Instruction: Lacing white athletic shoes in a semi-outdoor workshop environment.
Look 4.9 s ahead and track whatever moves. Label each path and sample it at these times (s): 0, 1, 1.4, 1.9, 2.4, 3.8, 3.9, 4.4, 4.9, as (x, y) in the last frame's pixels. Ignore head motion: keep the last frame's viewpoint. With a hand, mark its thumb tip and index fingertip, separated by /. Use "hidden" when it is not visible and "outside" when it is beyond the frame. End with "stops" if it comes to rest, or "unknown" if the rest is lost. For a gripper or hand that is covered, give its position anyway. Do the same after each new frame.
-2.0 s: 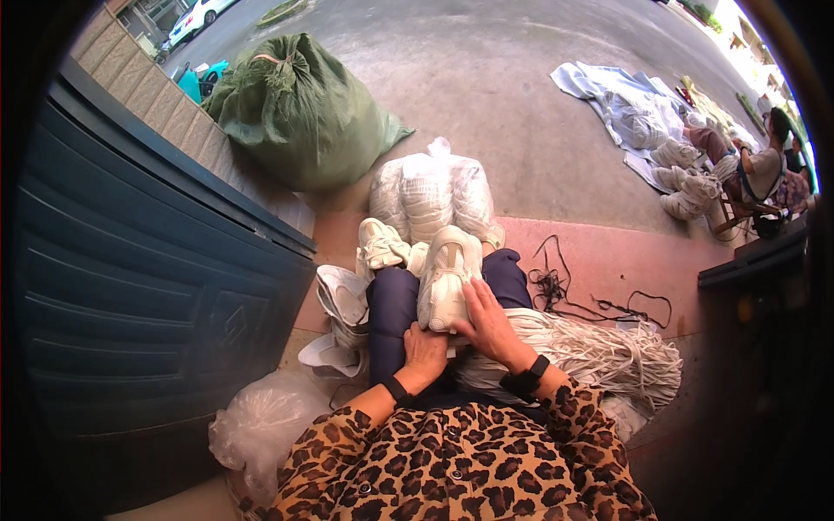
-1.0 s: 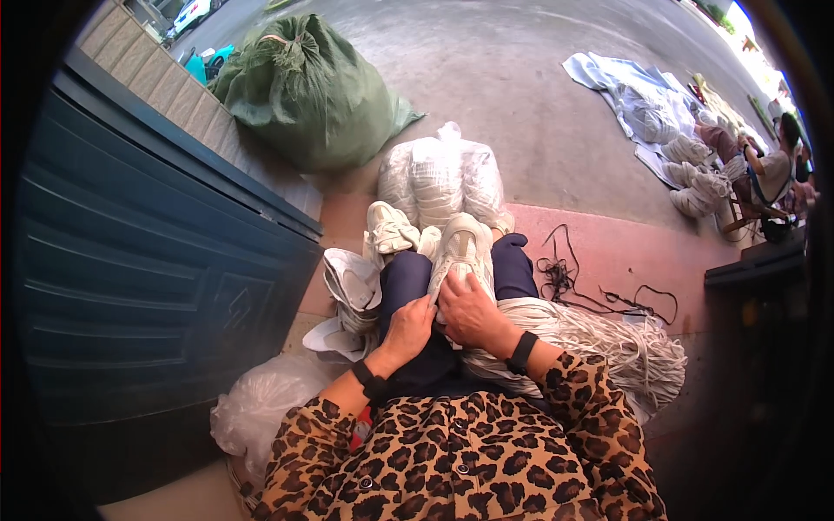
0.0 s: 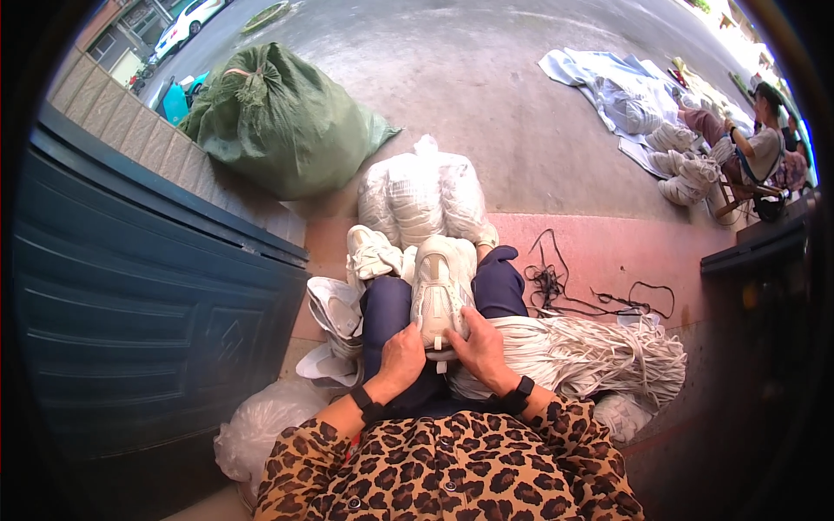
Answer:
flat white shoelace: hidden (506, 310) (497, 323) (628, 367) (695, 427) (438, 308) (439, 285) stops
left hand: (418, 335)/(415, 337) (437, 332)/(442, 325) (488, 330)/(492, 325) (514, 359)/(514, 358) (553, 435)/(555, 428) (424, 298)/(425, 302) (425, 292)/(420, 291) (434, 303)/(424, 288) (433, 305)/(424, 289)
right hand: (448, 334)/(464, 310) (509, 319)/(513, 318) (501, 331)/(498, 318) (721, 386)/(735, 379) (775, 408)/(776, 419) (449, 302)/(453, 305) (455, 281)/(461, 291) (455, 292)/(455, 287) (447, 290)/(455, 289)

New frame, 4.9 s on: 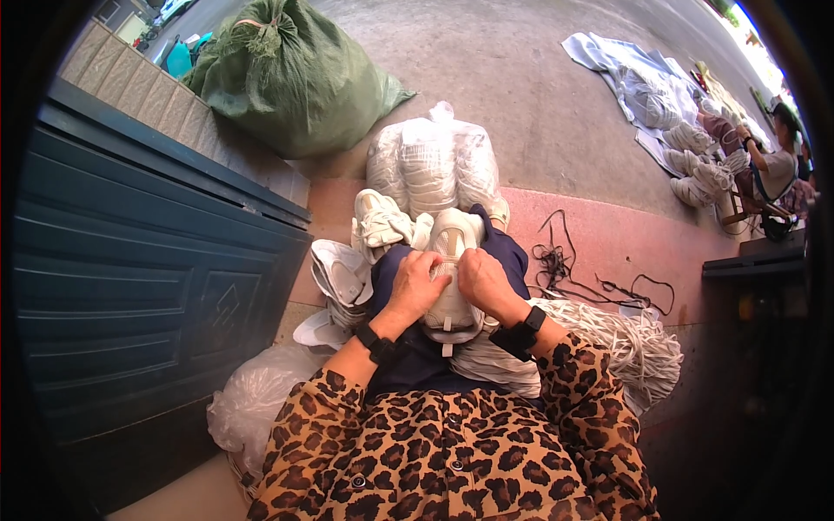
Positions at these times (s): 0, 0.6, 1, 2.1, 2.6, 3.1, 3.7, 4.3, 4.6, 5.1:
flat white shoelace: (451, 262) (440, 259) (454, 258) (472, 315) (463, 264) (462, 257) (452, 262) (468, 255) (454, 262) (434, 267)
left hand: (445, 279)/(438, 262) (434, 262)/(436, 257) (444, 265)/(438, 260) (79, 281)/(80, 277) (457, 274)/(461, 279) (458, 260)/(464, 265) (434, 243)/(439, 233) (459, 271)/(453, 267) (441, 299)/(431, 298) (423, 281)/(424, 270)
right hand: (462, 264)/(469, 264) (446, 263)/(447, 260) (460, 261)/(464, 243) (786, 342)/(788, 323) (482, 281)/(479, 278) (475, 265)/(476, 267) (463, 273)/(473, 266) (471, 273)/(468, 268) (456, 304)/(453, 288) (441, 273)/(450, 260)

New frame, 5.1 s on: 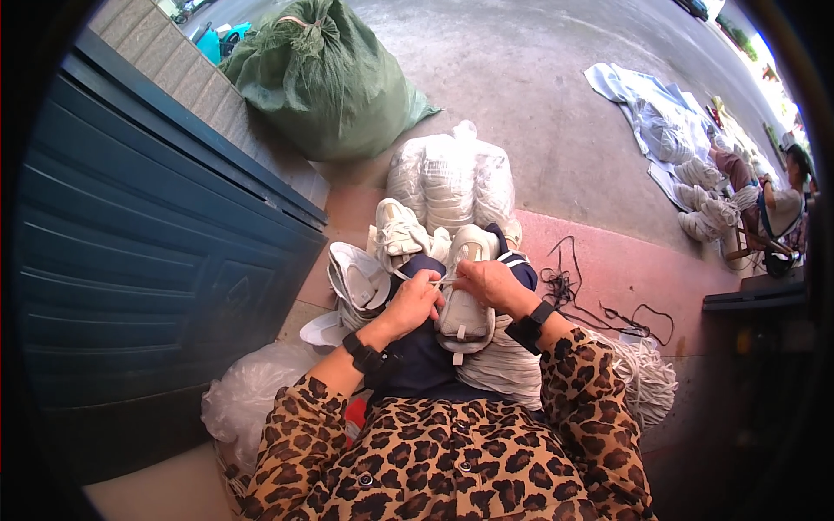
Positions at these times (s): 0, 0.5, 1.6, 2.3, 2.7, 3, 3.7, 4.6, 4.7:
flat white shoelace: (450, 277) (454, 261) (458, 267) (454, 272) (457, 271) (476, 275) (475, 273) (465, 280) (464, 281)
left hand: (438, 290)/(440, 280) (443, 270)/(441, 271) (448, 283)/(446, 276) (448, 281)/(448, 273) (447, 285)/(447, 275) (467, 292)/(470, 283) (465, 280)/(466, 275) (462, 290)/(464, 288) (461, 290)/(463, 288)
right hand: (455, 284)/(465, 273) (461, 266)/(471, 270) (455, 283)/(464, 284) (453, 280)/(464, 284) (464, 284)/(471, 288) (491, 288)/(488, 297) (482, 275)/(471, 270) (471, 284)/(459, 282) (471, 284)/(458, 281)

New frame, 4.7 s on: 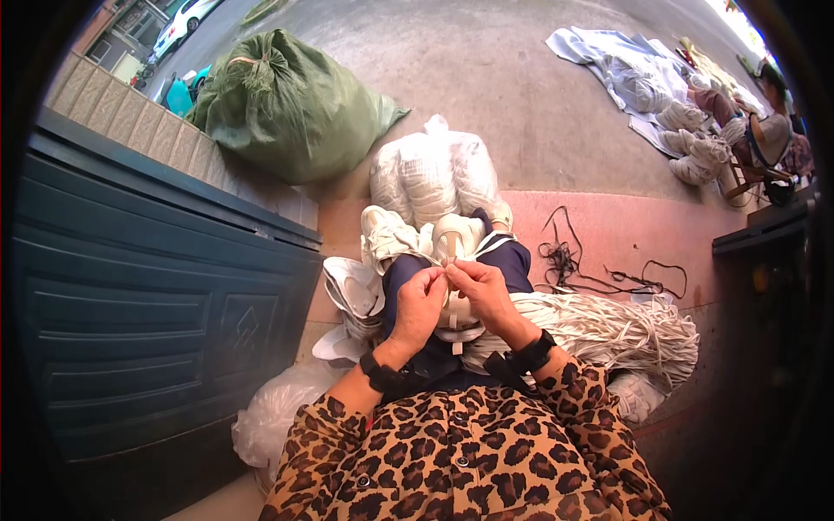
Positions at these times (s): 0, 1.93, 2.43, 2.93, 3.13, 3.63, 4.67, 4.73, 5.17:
flat white shoelace: (446, 267) (545, 204) (520, 229) (427, 266) (456, 261) stops
left hand: (444, 276)/(447, 274) (471, 251)/(478, 241) (472, 249)/(482, 234) (119, 254)/(118, 268) (209, 247)/(206, 257) (428, 265)/(433, 269) (437, 272)/(432, 270) (436, 269)/(431, 268) (436, 279)/(428, 274)

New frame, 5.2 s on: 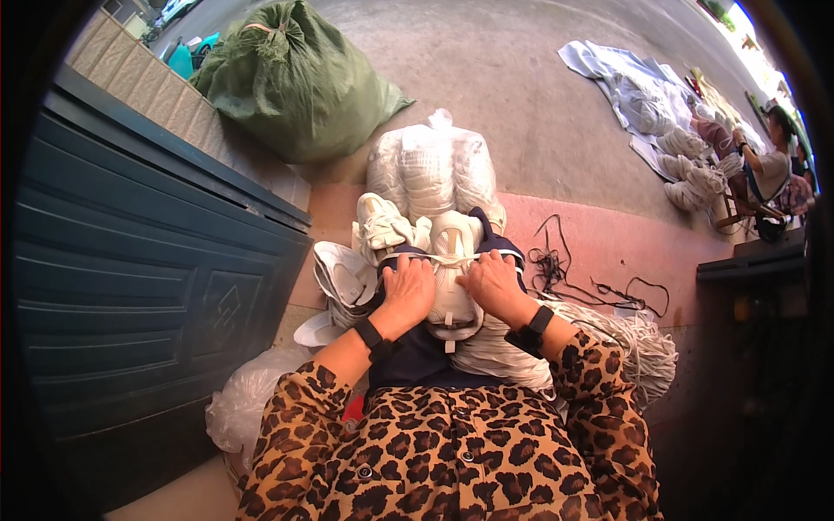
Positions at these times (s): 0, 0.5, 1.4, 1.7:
flat white shoelace: (452, 262) (455, 264) (454, 260) (498, 269)
left hand: (433, 279)/(425, 274) (434, 275)/(434, 267) (448, 261)/(439, 261) (458, 265)/(448, 261)
right hand: (461, 279)/(476, 278) (474, 276)/(479, 278) (469, 285)/(467, 280) (578, 238)/(563, 233)

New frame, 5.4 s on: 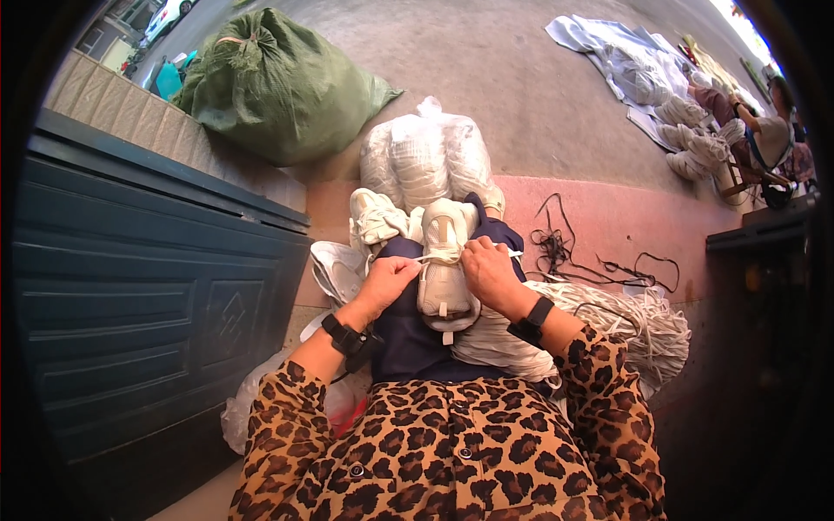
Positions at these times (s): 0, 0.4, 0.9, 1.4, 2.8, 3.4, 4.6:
flat white shoelace: (443, 255) (445, 255) (448, 254) (447, 254) (464, 255) (447, 252) (449, 260)
left hand: (419, 266)/(422, 268) (419, 261)/(416, 262) (426, 263)/(421, 266) (430, 277)/(423, 269) (440, 240)/(434, 239) (434, 254)/(434, 243) (202, 146)/(197, 163)
right hand: (471, 267)/(470, 261) (472, 262)/(475, 257) (471, 262)/(477, 262) (466, 271)/(471, 266) (747, 153)/(744, 168) (438, 271)/(441, 268) (795, 174)/(786, 157)

